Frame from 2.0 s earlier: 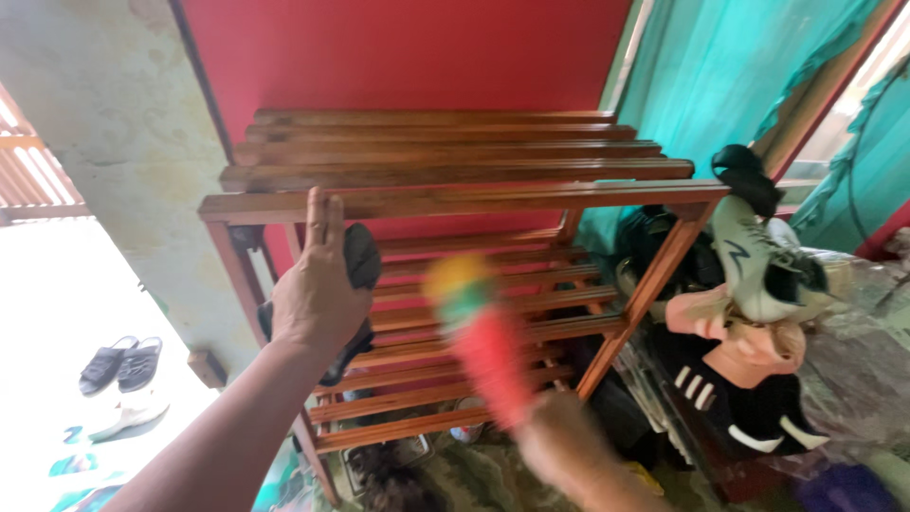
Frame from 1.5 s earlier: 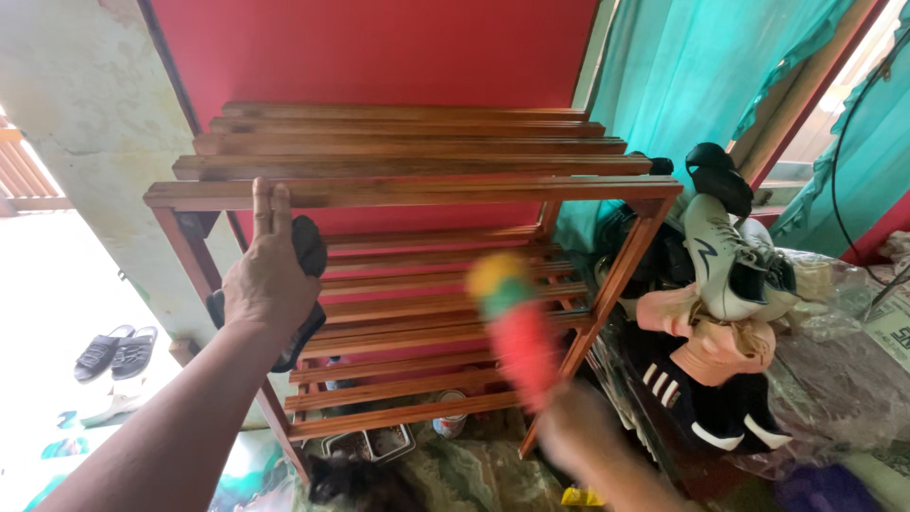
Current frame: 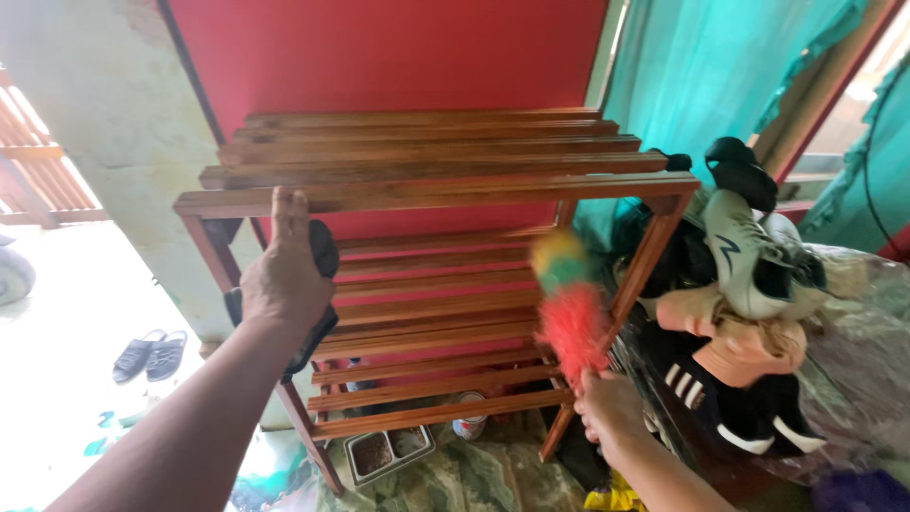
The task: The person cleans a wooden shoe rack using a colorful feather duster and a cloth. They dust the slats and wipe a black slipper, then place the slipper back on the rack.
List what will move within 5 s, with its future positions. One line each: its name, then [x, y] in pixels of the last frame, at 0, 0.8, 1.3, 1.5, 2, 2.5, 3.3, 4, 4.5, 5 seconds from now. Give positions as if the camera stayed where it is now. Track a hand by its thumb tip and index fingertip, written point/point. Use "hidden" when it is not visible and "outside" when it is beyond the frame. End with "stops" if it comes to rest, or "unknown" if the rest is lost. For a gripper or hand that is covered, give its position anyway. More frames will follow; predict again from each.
red, green and yellow feather duster: [573, 313] [424, 316] [491, 290] [472, 318] [420, 334] [433, 288] [522, 221] [376, 240] [484, 225] [459, 233]
dark gray cloth with black trim: [320, 267] [312, 270] [321, 268] [320, 265] [314, 256] [322, 241] [330, 240] [326, 246] [337, 235] [334, 238]
left hand: [319, 282]/[290, 191] [311, 277]/[285, 190] [316, 290]/[289, 197] [312, 287]/[283, 193] [312, 273]/[286, 196] [312, 226]/[300, 200] [305, 224]/[301, 199] [307, 211]/[315, 186] [313, 218]/[322, 184] [316, 218]/[324, 198]
right hand: [576, 373]/[571, 392] [498, 364]/[497, 388] [530, 357]/[526, 376] [501, 381]/[497, 402] [487, 380]/[485, 405] [505, 338]/[497, 355] [506, 235]/[499, 218] [437, 260]/[423, 273] [516, 249]/[503, 257] [481, 262]/[475, 277]

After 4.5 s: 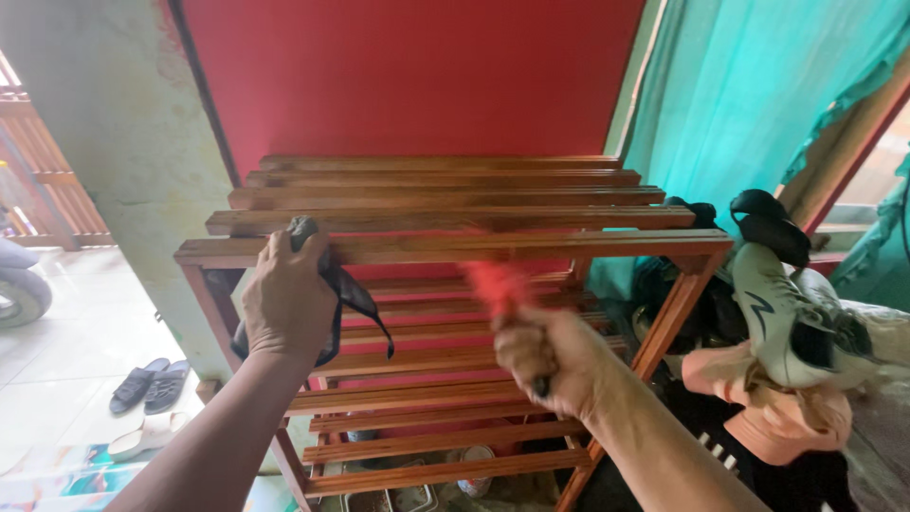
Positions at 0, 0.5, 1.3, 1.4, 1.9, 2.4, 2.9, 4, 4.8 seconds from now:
red, green and yellow feather duster: [493, 279] [466, 288] [492, 278] [545, 278] [604, 288] [600, 283] [488, 272] [623, 366] [385, 425]
dark gray cloth with black trim: [337, 287] [334, 289] [329, 296] [329, 297] [380, 358] [349, 387] [325, 397] [377, 508] outside
left hand: [313, 270]/[324, 234] [316, 269]/[325, 247] [310, 277]/[323, 244] [310, 280]/[322, 247] [370, 339]/[389, 279] [345, 327]/[329, 239] [326, 340]/[330, 242] [364, 464]/[351, 432] [342, 482]/[339, 460]
right hand: [527, 305]/[513, 316] [489, 319]/[482, 338] [524, 306]/[507, 302] [535, 303]/[518, 295] [603, 302]/[589, 307] [591, 307]/[576, 303] [497, 298]/[485, 293] [624, 424]/[615, 442] [464, 501]/outside

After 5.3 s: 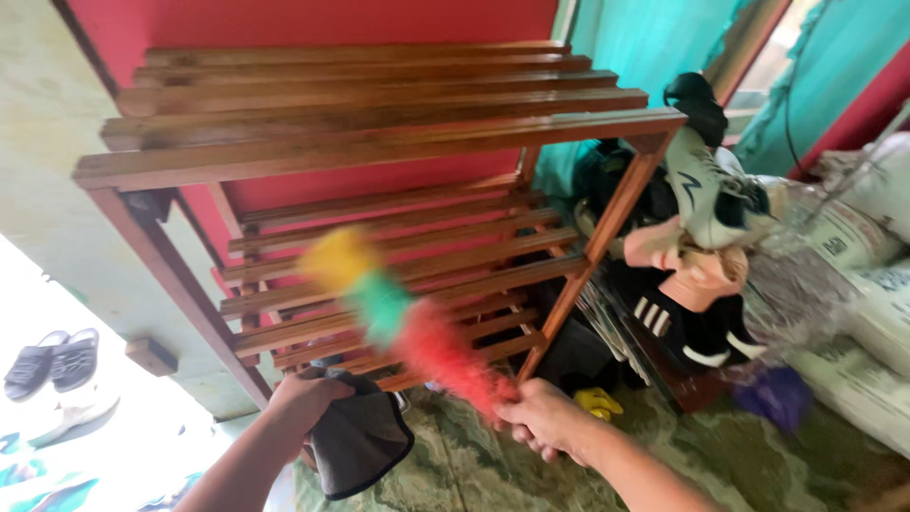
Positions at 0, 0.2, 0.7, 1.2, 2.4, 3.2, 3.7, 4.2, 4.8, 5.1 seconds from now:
red, green and yellow feather duster: [417, 331] [500, 302] [524, 384] [406, 411] [347, 353] [483, 301] [421, 303] [367, 373] [428, 396] [511, 393]
dark gray cloth with black trim: [357, 434] [358, 441] [349, 435] [360, 438] [358, 426] [358, 401] [362, 396] [368, 418] [373, 469] [379, 478]
left hand: [346, 388]/[343, 379] [346, 393]/[345, 385] [337, 395]/[327, 386] [356, 400]/[336, 387] [345, 389]/[328, 385] [344, 369]/[326, 365] [348, 363]/[332, 361] [357, 380]/[342, 377] [361, 423]/[348, 415] [370, 432]/[359, 422]
right hand: [500, 408]/[508, 425] [565, 378]/[559, 397] [608, 435]/[608, 462] [452, 388]/[455, 405] [414, 374]/[417, 386] [478, 329]/[473, 333] [425, 339]/[428, 351] [420, 396]/[420, 400] [465, 460]/[472, 474] [548, 422]/[549, 434]

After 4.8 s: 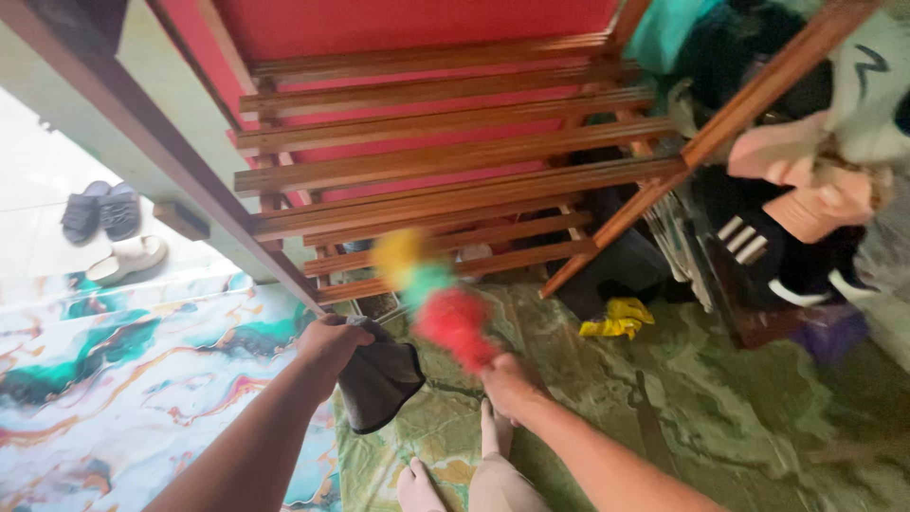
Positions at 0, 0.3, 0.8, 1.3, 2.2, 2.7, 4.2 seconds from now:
red, green and yellow feather duster: [444, 309] [535, 315] [562, 283] [550, 285] [400, 232] [425, 226] [461, 211]
dark gray cloth with black trim: [378, 378] [384, 388] [371, 392] [358, 395] [362, 374] [358, 367] [323, 341]
left hand: [367, 333]/[356, 322] [376, 344]/[367, 331] [364, 344]/[358, 333] [348, 352]/[338, 340] [352, 331]/[339, 316] [343, 323]/[333, 309] [302, 291]/[299, 273]
right hand: [476, 376]/[482, 391] [572, 351]/[571, 363] [556, 326]/[556, 344] [565, 306]/[556, 324] [466, 292]/[458, 302] [450, 272]/[439, 285] [538, 298]/[535, 314]

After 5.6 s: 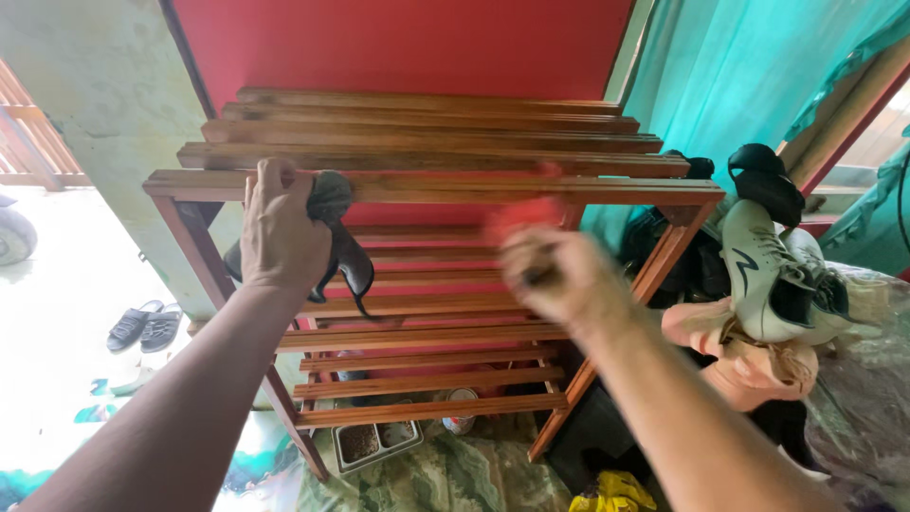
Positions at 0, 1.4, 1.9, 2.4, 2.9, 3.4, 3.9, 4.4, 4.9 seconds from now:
red, green and yellow feather duster: [526, 222] [411, 224] [374, 233] [375, 237] [393, 240] [415, 247] [695, 52] [454, 159] [382, 165]
dark gray cloth with black trim: [336, 239] [307, 251] [304, 253] [310, 251] [313, 252] [319, 262] [344, 279] [335, 280] [326, 280]
left hand: [312, 218]/[315, 183] [283, 232]/[294, 183] [278, 236]/[289, 182] [282, 237]/[290, 180] [285, 240]/[289, 186] [288, 246]/[293, 189] [294, 243]/[301, 185] [296, 253]/[299, 189] [289, 259]/[291, 194]
right hand: [531, 233]/[516, 239] [475, 258]/[449, 264] [449, 263]/[430, 277] [458, 259]/[437, 280] [450, 264]/[427, 281] [482, 277]/[461, 293] [765, 177]/[750, 201] [543, 216]/[546, 232] [488, 232]/[496, 243]

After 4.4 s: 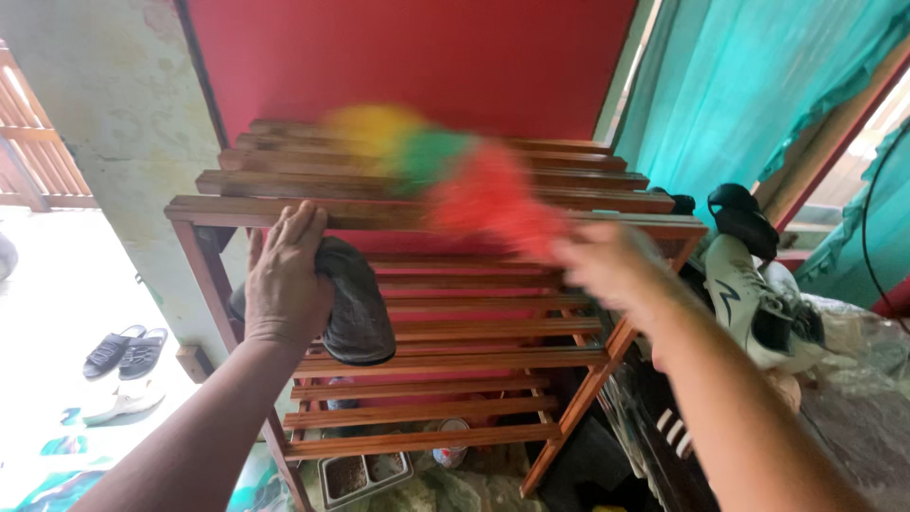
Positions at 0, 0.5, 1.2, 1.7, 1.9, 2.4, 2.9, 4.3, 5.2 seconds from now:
red, green and yellow feather duster: [471, 188] [403, 191] [587, 204] [622, 259] [504, 275] [494, 275] [480, 227] [570, 173] [407, 182]
dark gray cloth with black trim: [351, 302] [343, 302] [349, 316] [336, 445] [358, 446] [383, 406] [312, 346] [222, 339] [218, 341]
left hand: [314, 275]/[321, 212] [308, 280]/[313, 217] [302, 298]/[324, 238] [325, 391]/[322, 358] [349, 388]/[349, 376] [378, 340]/[369, 333] [329, 263]/[289, 194] [294, 296]/[288, 198] [296, 303]/[283, 203]
right hand: [556, 244]/[557, 259] [504, 257]/[509, 269] [593, 288]/[593, 290] [604, 363]/[602, 355] [525, 397]/[526, 374] [545, 392]/[539, 368] [532, 333]/[531, 331] [587, 213]/[592, 206] [505, 258]/[505, 229]

